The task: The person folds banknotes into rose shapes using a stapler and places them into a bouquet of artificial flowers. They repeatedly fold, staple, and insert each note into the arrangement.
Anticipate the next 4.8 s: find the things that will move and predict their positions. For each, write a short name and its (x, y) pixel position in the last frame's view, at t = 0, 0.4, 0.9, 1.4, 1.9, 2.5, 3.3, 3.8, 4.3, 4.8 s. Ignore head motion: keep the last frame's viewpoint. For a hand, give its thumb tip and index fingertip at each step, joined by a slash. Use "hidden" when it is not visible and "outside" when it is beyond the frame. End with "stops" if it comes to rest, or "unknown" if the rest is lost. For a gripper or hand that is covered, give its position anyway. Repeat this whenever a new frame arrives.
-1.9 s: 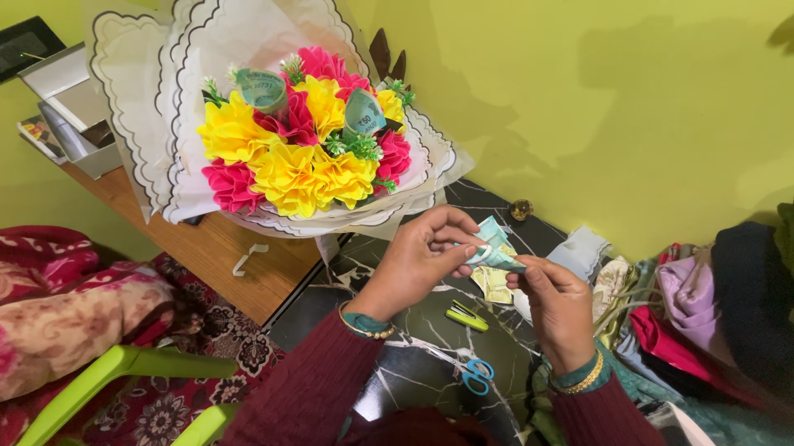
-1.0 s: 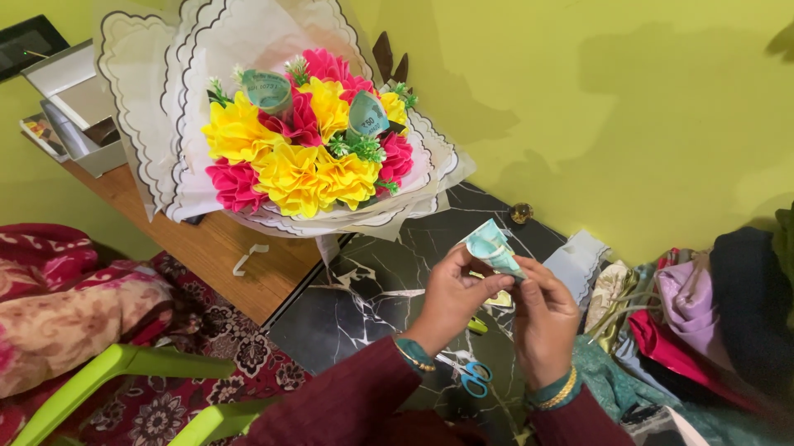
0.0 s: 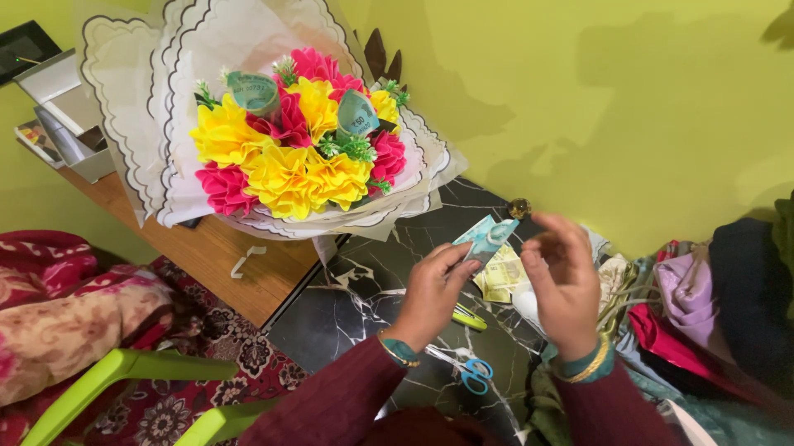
teal 50-rupee banknote: (490, 242) (492, 251) (485, 265) (483, 263) (503, 282) (502, 309) (485, 240) (480, 262) (482, 293) (493, 288)
left hand: (475, 265)/(477, 250) (468, 268)/(479, 254) (454, 263)/(470, 256) (455, 259)/(469, 256) (466, 277)/(468, 275) (476, 329)/(489, 327) (472, 271)/(460, 243) (480, 294)/(486, 272) (473, 288)/(482, 277) (488, 275)/(497, 265)
right hand: (528, 256)/(540, 224) (506, 269)/(504, 253) (513, 282)/(502, 271) (494, 299)/(495, 265) (499, 309)/(516, 282) (506, 334)/(514, 309) (495, 271)/(491, 260) (491, 294)/(484, 283) (505, 305)/(491, 293) (509, 294)/(492, 291)

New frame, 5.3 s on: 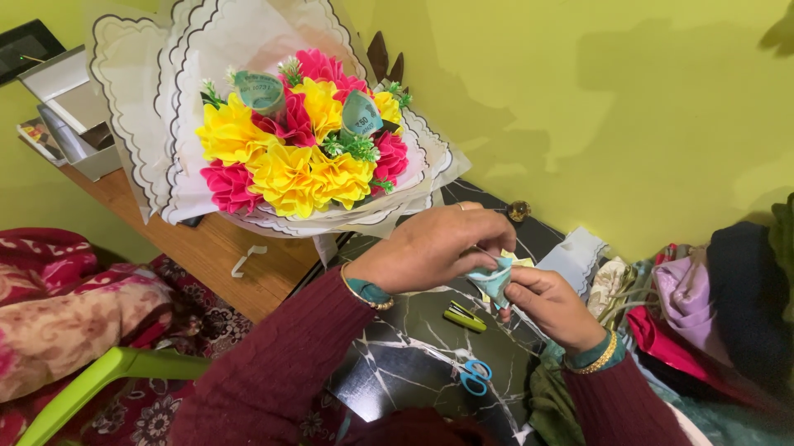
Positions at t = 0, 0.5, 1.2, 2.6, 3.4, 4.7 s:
teal 50-rupee banknote: (493, 280) (488, 284) (504, 241) (498, 246) (494, 269) (524, 250)
left hand: (490, 268)/(495, 252) (487, 266)/(488, 265) (510, 266)/(457, 190) (530, 274)/(534, 200) (500, 229)/(517, 245) (499, 276)/(493, 265)
right hand: (509, 289)/(486, 284) (504, 293)/(482, 281) (514, 276)/(504, 267) (498, 290)/(481, 290) (489, 299)/(470, 293) (523, 280)/(508, 259)

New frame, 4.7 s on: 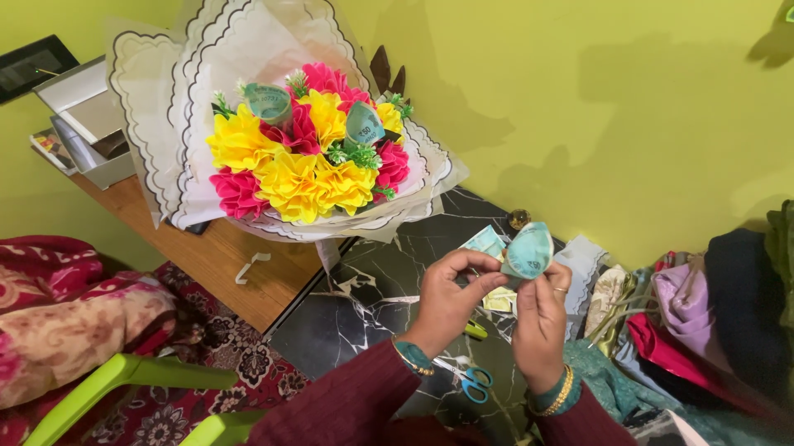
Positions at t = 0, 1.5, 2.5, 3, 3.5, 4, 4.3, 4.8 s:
teal 50-rupee banknote: (528, 253) (516, 240) (508, 239) (515, 242) (521, 238) (500, 241) (491, 241) (496, 245)
left hand: (504, 279)/(498, 267) (502, 275)/(498, 266) (502, 271)/(499, 250) (497, 277)/(498, 256) (503, 275)/(506, 246) (500, 277)/(498, 266) (498, 273)/(494, 266) (499, 282)/(497, 272)
right hand: (527, 282)/(512, 261) (515, 282)/(521, 267) (513, 277)/(519, 260) (511, 282)/(517, 258) (521, 275)/(524, 252) (515, 276)/(511, 250) (514, 278)/(503, 243) (514, 288)/(504, 253)

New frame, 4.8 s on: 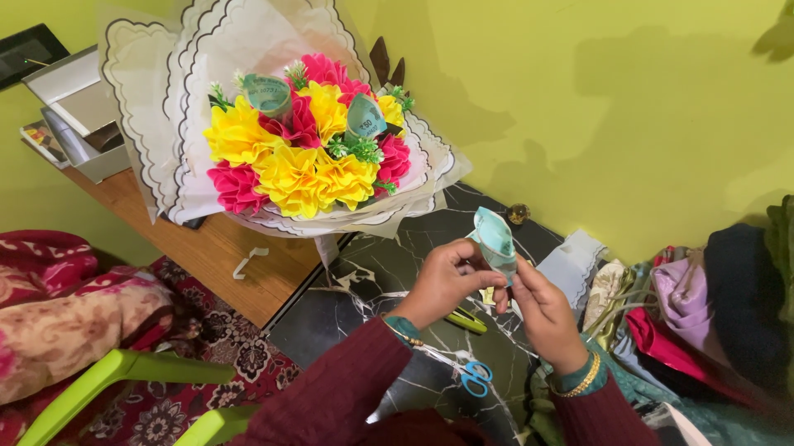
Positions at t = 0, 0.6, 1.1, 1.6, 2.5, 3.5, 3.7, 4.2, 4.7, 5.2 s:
teal 50-rupee banknote: (495, 242) (485, 236) (488, 234) (473, 233) (458, 226) (471, 234) (475, 234) (478, 236) (460, 226) (479, 245)
lime green stapler: (468, 321) (468, 321) (468, 321) (468, 321) (498, 277) (497, 277) (497, 275) (500, 276) (477, 320) (475, 324)
left hand: (498, 279)/(496, 269) (497, 275)/(493, 266) (495, 267)/(494, 265) (480, 263)/(478, 255) (472, 251)/(465, 251) (481, 260)/(479, 252) (483, 261)/(479, 257) (488, 264)/(484, 256) (471, 255)/(470, 246) (474, 279)/(469, 267)
right hand: (513, 285)/(503, 250) (498, 287)/(501, 244) (500, 281)/(505, 236) (495, 283)/(506, 244) (494, 291)/(497, 267) (490, 285)/(493, 263) (493, 283)/(495, 265) (495, 280)/(496, 265) (471, 327)/(477, 308) (485, 281)/(489, 270)

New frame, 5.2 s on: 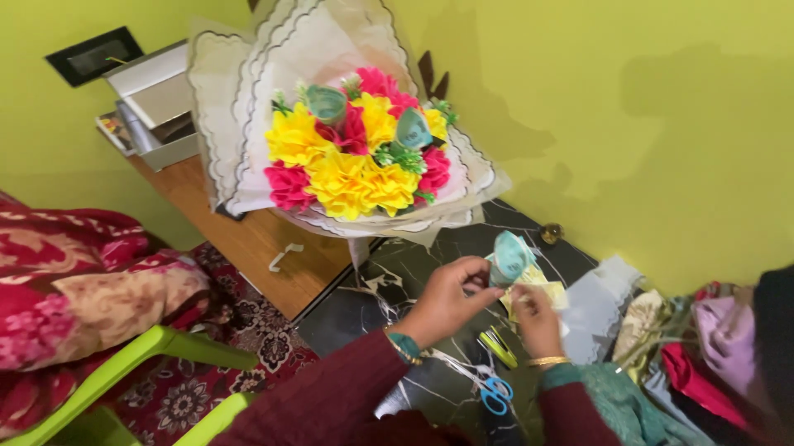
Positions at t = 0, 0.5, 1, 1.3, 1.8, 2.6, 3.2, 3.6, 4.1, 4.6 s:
teal 50-rupee banknote: (509, 259) (457, 207) (413, 188) (416, 182) (423, 150) (453, 55) (443, 47) (432, 50) (432, 56) (435, 67)
left hand: (500, 292)/(497, 280) (430, 261)/(429, 233) (380, 239)/(377, 217) (382, 235)/(373, 223) (377, 212)/(371, 195) (388, 86)/(393, 89) (362, 92)/(380, 95) (353, 103)/(388, 109) (349, 104)/(379, 111) (351, 107)/(359, 111)
right hand: (509, 295)/(515, 284) (449, 237)/(453, 152) (390, 204)/(392, 145) (395, 199)/(397, 142) (414, 172)/(421, 101) (443, 71)/(459, 27) (434, 64)/(449, 13) (424, 65)/(435, 17) (427, 73)/(433, 26) (433, 83)/(438, 36)

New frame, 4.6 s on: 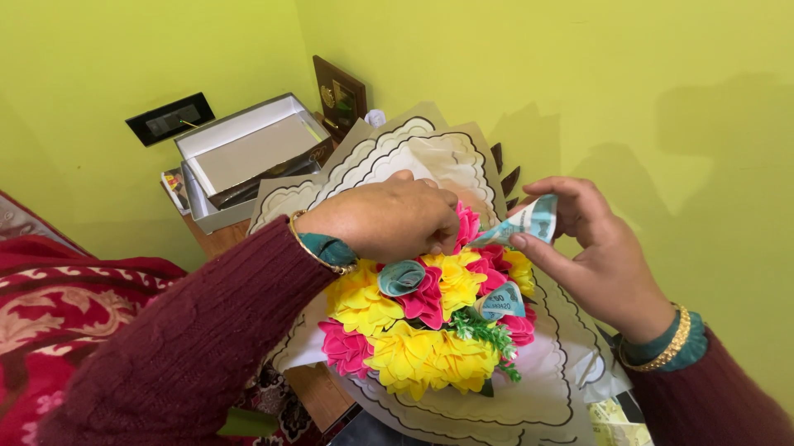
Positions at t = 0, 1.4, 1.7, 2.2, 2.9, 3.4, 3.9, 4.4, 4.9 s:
teal 50-rupee banknote: (525, 224) (503, 264) (505, 262) (498, 255) (467, 261) (463, 258) (474, 244) (469, 243) (473, 236)
left hand: (421, 251)/(430, 255) (426, 250)/(439, 256) (429, 260)/(437, 265) (422, 253)/(431, 254) (426, 246)/(439, 246) (429, 224)/(448, 224) (445, 249)/(431, 220) (425, 291)/(415, 269) (423, 283)/(427, 242)
right hand: (520, 240)/(531, 191) (513, 276)/(495, 246) (518, 275)/(502, 248) (501, 271)/(488, 236) (458, 275)/(455, 252) (458, 280)/(459, 242) (473, 244)/(481, 240) (473, 245)/(487, 242) (477, 237)/(488, 236)

